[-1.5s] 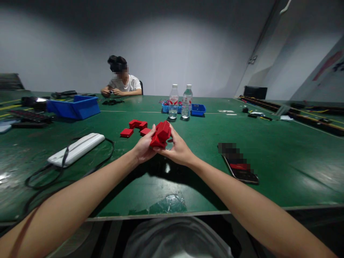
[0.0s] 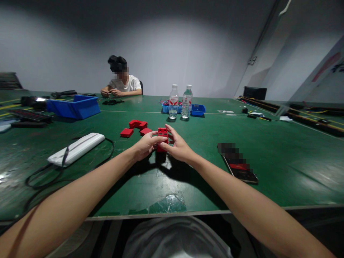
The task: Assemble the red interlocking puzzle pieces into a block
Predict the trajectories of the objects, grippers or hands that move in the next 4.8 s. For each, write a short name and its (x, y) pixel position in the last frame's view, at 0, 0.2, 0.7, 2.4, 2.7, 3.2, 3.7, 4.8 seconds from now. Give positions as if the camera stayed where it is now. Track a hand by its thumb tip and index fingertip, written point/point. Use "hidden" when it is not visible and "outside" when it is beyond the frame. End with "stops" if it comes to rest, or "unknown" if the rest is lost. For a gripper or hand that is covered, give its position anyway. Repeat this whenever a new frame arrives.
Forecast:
assembled red puzzle block: (162, 139) (162, 140) (162, 140) hidden (186, 129) (196, 126) (201, 124) (201, 124)
left hand: (168, 139)/(167, 134) (169, 139)/(168, 133) (170, 137)/(168, 132) (158, 140)/(153, 130) (158, 143)/(152, 132) (157, 143)/(151, 135) (157, 141)/(151, 134) (152, 131)/(148, 127)

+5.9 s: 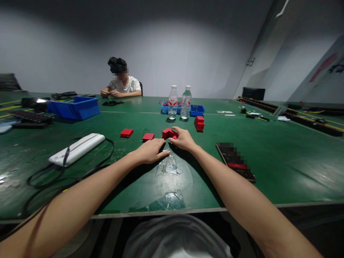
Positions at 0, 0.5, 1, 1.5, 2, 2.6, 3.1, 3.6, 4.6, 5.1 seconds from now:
red U-shaped puzzle piece: (170, 133) (164, 139) stops
left hand: (170, 153)/(168, 145) (164, 137)/(162, 142) (165, 140)/(163, 136) (169, 137)/(166, 140) (169, 138)/(167, 140) (169, 140)/(166, 142) (169, 138)/(166, 142) stops
right hand: (170, 139)/(171, 129) (165, 136)/(163, 136) (163, 139)/(160, 138) stops

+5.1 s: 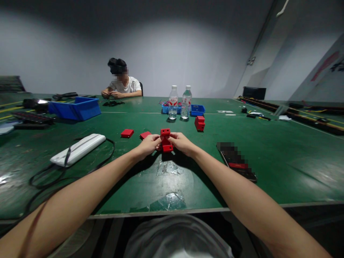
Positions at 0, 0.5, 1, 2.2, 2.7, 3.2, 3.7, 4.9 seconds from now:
flat red puzzle piece: (145, 135) (145, 135) (148, 135) (168, 141) (170, 140) (173, 141) (171, 130) (170, 129)
left hand: (169, 137)/(165, 142) (166, 138)/(166, 142) (152, 137)/(146, 133) (165, 147)/(166, 136) (167, 158)/(166, 129) (166, 155)/(162, 134) stops
right hand: (165, 138)/(160, 137) (165, 139)/(161, 138) (164, 142)/(160, 139) (162, 144)/(160, 144) (163, 143)/(162, 140) (172, 146)/(168, 139) (171, 126)/(167, 125) (167, 136)/(168, 124)

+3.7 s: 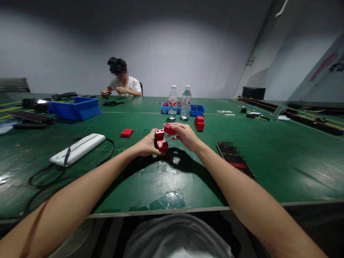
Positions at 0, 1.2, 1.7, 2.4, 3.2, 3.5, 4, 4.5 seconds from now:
left hand: (165, 154)/(162, 135) (165, 154)/(163, 134) (165, 154)/(162, 135) (166, 155)/(163, 135) (166, 152)/(160, 132) (165, 151)/(160, 128) stops
right hand: (170, 126)/(166, 125) (166, 136)/(167, 124) (172, 121)/(169, 124) (182, 115)/(172, 126) (166, 134)/(167, 125) (166, 138)/(165, 128) (165, 138)/(166, 131) (167, 138)/(167, 134)

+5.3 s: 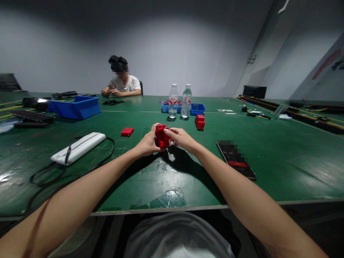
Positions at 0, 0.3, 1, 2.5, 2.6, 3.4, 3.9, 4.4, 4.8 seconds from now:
left hand: (166, 149)/(163, 127) (167, 150)/(163, 127) (165, 149)/(163, 128) (167, 150)/(164, 129) (167, 150)/(164, 129) (166, 146)/(165, 129) (164, 129)/(166, 133) (166, 132)/(167, 132) (166, 132)/(166, 133)
right hand: (164, 130)/(164, 136) (167, 128)/(164, 133) (165, 127)/(163, 137) (164, 127)/(163, 137) (164, 128)/(164, 137) (162, 149)/(159, 135) (159, 151)/(157, 135) (161, 135)/(159, 129) (160, 143)/(157, 132)

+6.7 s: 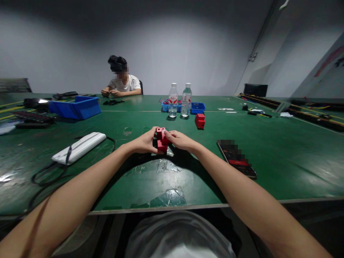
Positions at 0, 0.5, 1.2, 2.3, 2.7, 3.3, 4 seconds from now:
flat red puzzle piece: hidden (171, 135) (171, 126) (180, 125) (180, 125) (181, 123) (170, 127)
right hand: (164, 133)/(164, 144) (170, 139)/(170, 130) (172, 125)/(173, 123) (180, 121)/(177, 125) (182, 115)/(174, 122) (181, 116)/(179, 121) (164, 132)/(168, 124)

